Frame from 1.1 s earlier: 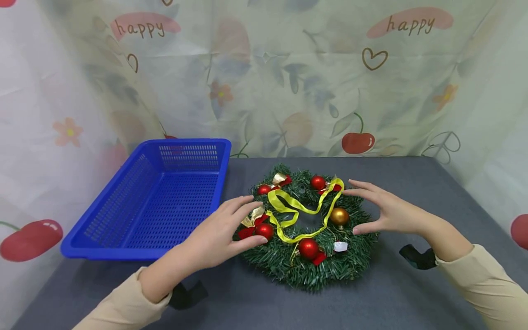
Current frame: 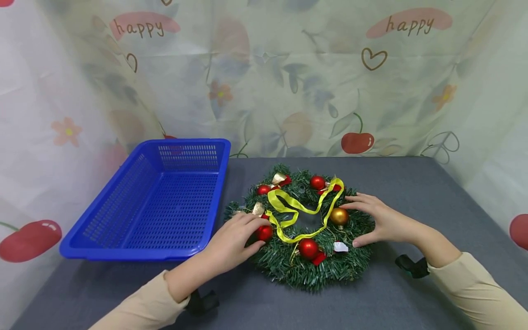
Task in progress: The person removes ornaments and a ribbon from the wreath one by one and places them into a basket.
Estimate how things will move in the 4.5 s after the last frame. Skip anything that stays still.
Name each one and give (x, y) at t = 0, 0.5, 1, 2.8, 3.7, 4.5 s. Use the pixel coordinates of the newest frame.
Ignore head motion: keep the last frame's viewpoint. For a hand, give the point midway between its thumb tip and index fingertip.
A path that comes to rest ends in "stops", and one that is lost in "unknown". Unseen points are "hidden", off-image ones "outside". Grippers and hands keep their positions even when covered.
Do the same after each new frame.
red ball ornament: (264, 233) (261, 233) (256, 229) (206, 163) (192, 170) (161, 218)
left hand: (269, 231) (266, 231) (260, 229) (210, 164) (195, 169) (195, 169)

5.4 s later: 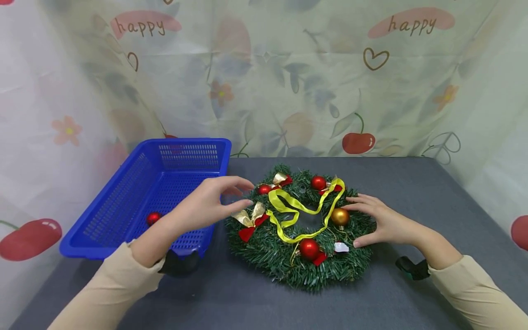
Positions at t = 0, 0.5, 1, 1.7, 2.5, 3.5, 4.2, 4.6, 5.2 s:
red ball ornament: (309, 248) (309, 248) (309, 249) (304, 248) (277, 234) (263, 212) (245, 191) (231, 179) (213, 167)
left hand: (254, 196) (300, 241) (317, 250) (310, 249) (283, 234) (269, 212) (253, 192) (238, 180) (219, 167)

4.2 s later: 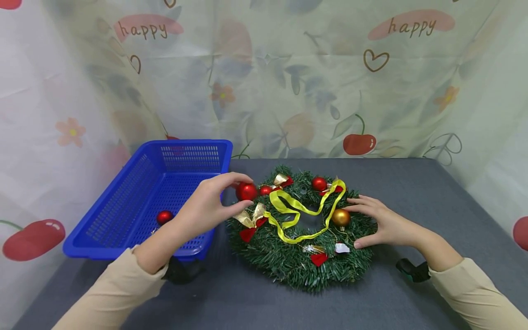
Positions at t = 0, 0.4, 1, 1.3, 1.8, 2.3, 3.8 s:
red ball ornament: (246, 192) (232, 179) (215, 168) (207, 166) (199, 164) (194, 167) (193, 179)
left hand: (254, 193) (239, 181) (220, 168) (213, 165) (204, 162) (200, 166) (200, 178)

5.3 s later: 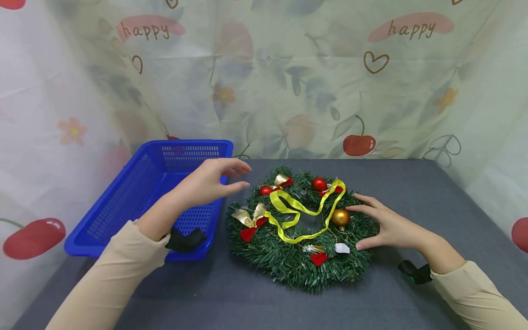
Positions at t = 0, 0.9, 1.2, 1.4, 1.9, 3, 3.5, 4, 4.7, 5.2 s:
red ball ornament: (266, 192) (266, 192) (266, 192) (266, 192) (266, 190) (264, 186) (264, 184) (267, 187) (264, 188) (252, 183)
left hand: (251, 179) (273, 182) (271, 185) (271, 187) (270, 189) (268, 186) (268, 182) (270, 185) (265, 188) (253, 182)

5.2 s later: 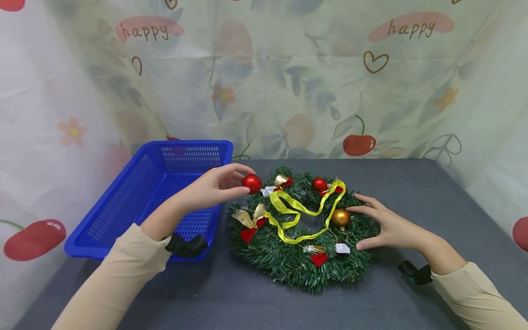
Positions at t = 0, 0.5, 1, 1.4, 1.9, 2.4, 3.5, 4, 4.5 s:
red ball ornament: (252, 183) (236, 176) (223, 172) (215, 171) (209, 170) (205, 171) (208, 194) stops
left hand: (253, 182) (238, 174) (225, 170) (217, 169) (211, 168) (208, 169) (207, 177) (212, 174) (239, 178)

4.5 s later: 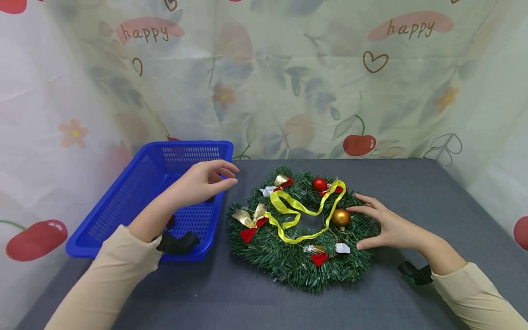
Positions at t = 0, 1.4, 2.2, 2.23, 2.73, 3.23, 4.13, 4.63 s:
gold ball ornament: (341, 217) (341, 217) (342, 218) (342, 218) (339, 217) (332, 222) (318, 223) (312, 225)
left hand: (239, 178) (337, 212) (344, 216) (344, 217) (341, 217) (335, 220) (320, 222) (315, 223)

